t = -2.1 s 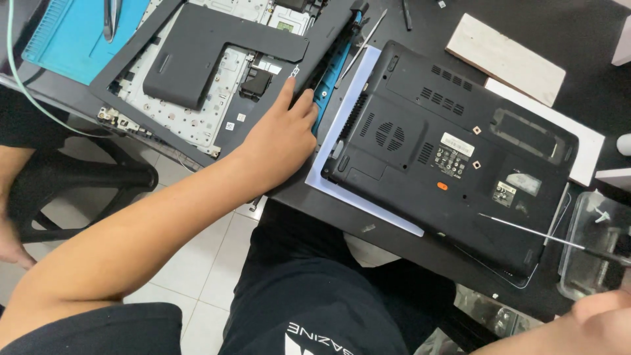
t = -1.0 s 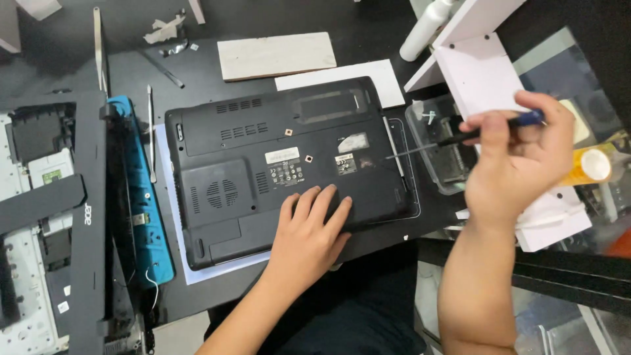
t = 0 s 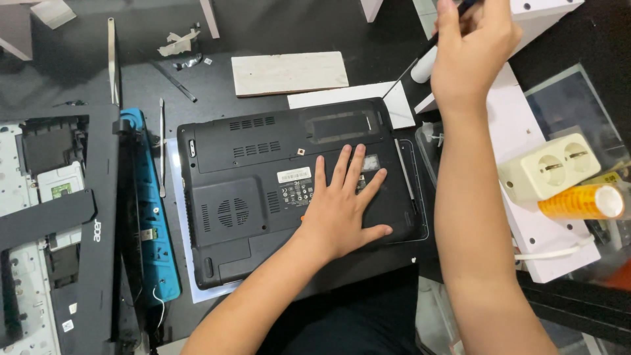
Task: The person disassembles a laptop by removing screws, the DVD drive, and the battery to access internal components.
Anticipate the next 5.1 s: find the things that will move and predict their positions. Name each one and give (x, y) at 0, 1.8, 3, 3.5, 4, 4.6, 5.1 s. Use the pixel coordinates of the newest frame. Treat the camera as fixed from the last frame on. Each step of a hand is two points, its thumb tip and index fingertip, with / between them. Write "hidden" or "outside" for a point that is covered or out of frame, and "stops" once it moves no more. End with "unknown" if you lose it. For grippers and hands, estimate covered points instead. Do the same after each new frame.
long screwdriver with blue and black handle: (426, 49) (410, 47) (421, 47) (425, 48) (429, 50) (420, 53) (417, 59)
left hand: (391, 231)/(383, 169) (417, 55)/(410, 38) (435, 51)/(430, 36) (432, 55)/(425, 49) (433, 64)/(418, 48) (426, 66)/(413, 48) (421, 70)/(405, 55)
right hand: (445, 2)/(455, 1) (420, 9)/(423, 15) (432, 21)/(447, 15) (438, 13)/(455, 10) (439, 18)/(457, 12) (426, 31)/(438, 20) (417, 36)/(439, 18)

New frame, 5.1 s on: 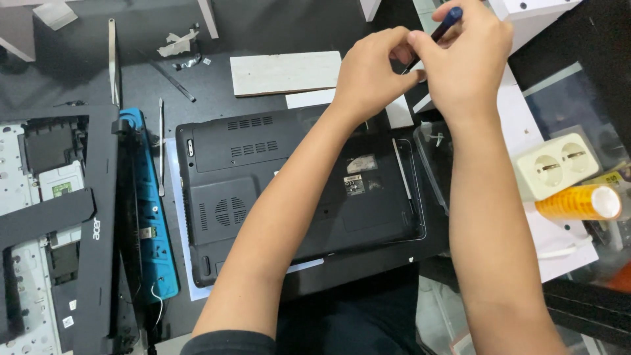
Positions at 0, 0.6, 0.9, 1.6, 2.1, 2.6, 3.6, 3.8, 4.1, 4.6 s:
long screwdriver with blue and black handle: (418, 58) (448, 41) (444, 40) hidden hidden (440, 180) (449, 190) (429, 179) (360, 138) (218, 69)
left hand: (422, 70)/(406, 54) (359, 99)/(362, 77) (353, 113)/(344, 110) (177, 276)/(178, 276) (139, 295)/(129, 290) (123, 312)/(121, 311) (94, 299)/(98, 291) (197, 290)/(188, 278) (273, 238)/(252, 195) (261, 192)/(222, 155)
right hand: (418, 36)/(439, 17) (466, 5)/(475, 2) (476, 10)/outside unknown

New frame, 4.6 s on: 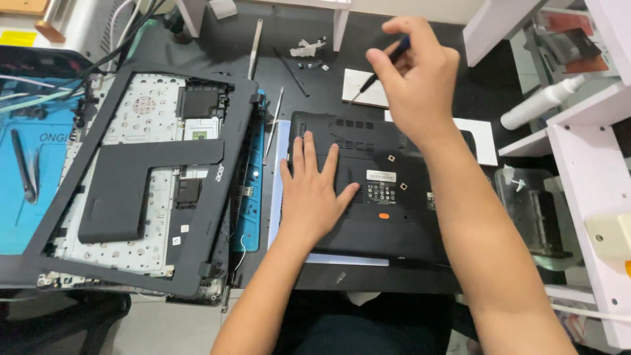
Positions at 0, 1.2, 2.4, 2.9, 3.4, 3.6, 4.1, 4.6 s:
long screwdriver with blue and black handle: (376, 76) (303, 63) (307, 63) (309, 62) (301, 65) (307, 63) (305, 53) (309, 54)
left hand: (355, 188)/(332, 147) (356, 187)/(331, 145) (356, 188)/(331, 145) (355, 185)/(330, 145) (300, 76)/(301, 55) (304, 71)/(305, 60) (313, 59)/(309, 49) (320, 59)/(311, 54)
right hand: (372, 52)/(387, 32) (291, 37)/(303, 39) (302, 38)/(306, 41) (301, 40)/(311, 37) (298, 51)/(302, 46) (290, 48)/(303, 36) (299, 32)/(307, 26) (298, 34)/(314, 27)

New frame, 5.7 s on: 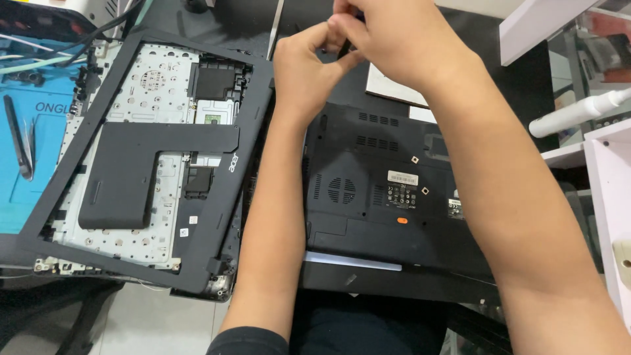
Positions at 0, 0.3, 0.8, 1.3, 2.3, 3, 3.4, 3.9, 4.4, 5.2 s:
long screwdriver with blue and black handle: (344, 48) (348, 43) (351, 38) (351, 44) (444, 93) (484, 151) (568, 301) (514, 321) (529, 197) (507, 194)
left hand: (360, 53)/(337, 48) (354, 52)/(348, 45) (354, 54)/(352, 40) (353, 60)/(347, 44) (298, 172)/(292, 141) (260, 217)/(258, 217) (244, 226)/(237, 221) (261, 227)/(247, 230) (282, 231)/(254, 220) (345, 194)/(310, 150)
right hand: (335, 21)/(344, 12) (338, 29)/(354, 12) (346, 30)/(347, 16) (349, 35)/(352, 16) (497, 63)/(498, 57) (546, 184)/(526, 179) (603, 297)/(589, 293) (513, 269)/(517, 257) (522, 184)/(529, 182) (497, 197)/(508, 207)

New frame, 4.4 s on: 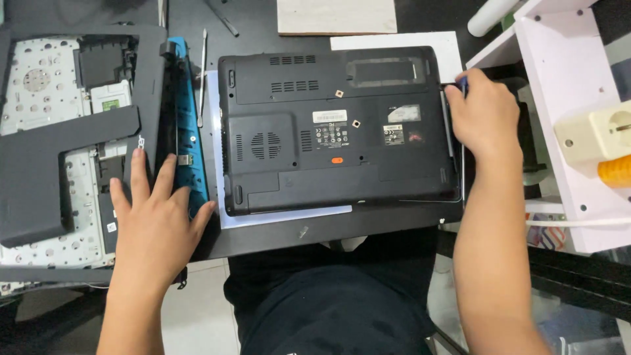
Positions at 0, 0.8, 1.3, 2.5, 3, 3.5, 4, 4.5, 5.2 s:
long screwdriver with blue and black handle: (464, 99) (382, 147) stops
black laptop with stickers: (333, 130) (330, 128) (328, 126) (334, 111) (362, 114) (370, 139) (377, 185) (369, 206) (371, 154)
silver DVD drive: (448, 126) hidden hidden (482, 108) hidden hidden hidden hidden hidden
left hand: (212, 206)/(183, 203) (258, 151)/(208, 117) (234, 117)/(196, 98) (230, 107)/(198, 100) (234, 142)/(174, 100) (243, 190)/(178, 148) (245, 207)/(162, 171) (163, 200)/(162, 186) (245, 204)/(152, 159)
right hand: (453, 87)/(463, 83) (432, 109)/(450, 116) (426, 117)/(451, 134) (434, 133)/(471, 112) (463, 158)/(500, 109) (482, 176)/(524, 132) (499, 175)/(507, 145) (505, 188)/(499, 153) (485, 188)/(541, 150)

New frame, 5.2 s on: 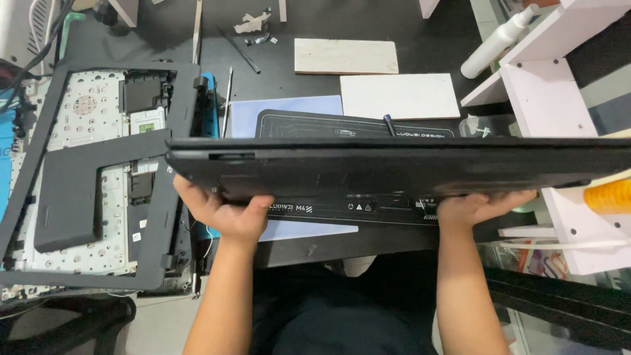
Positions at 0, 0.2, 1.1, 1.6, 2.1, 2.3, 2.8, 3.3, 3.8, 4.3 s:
black laptop with stickers: (380, 170) (376, 124) (345, 144) stops
silver DVD drive: hidden hidden (454, 141) (443, 151) (441, 151) (444, 155) (456, 160) (474, 160) (475, 159) (472, 163)
left hand: (268, 203)/(193, 161) (258, 148)/(198, 117) (259, 121)/(234, 106) (269, 113)/(248, 100) (264, 111)/(242, 105) (275, 116)/(243, 96) stops
right hand: (485, 206)/(535, 174) (496, 167)/(537, 144) (458, 141)/(452, 138) (449, 146)/(441, 149) (443, 144)/(439, 155) (450, 143)/(443, 151) (467, 147)/(466, 149) (512, 151)/(513, 148) (491, 152)/(521, 142) (455, 213)/(473, 164)

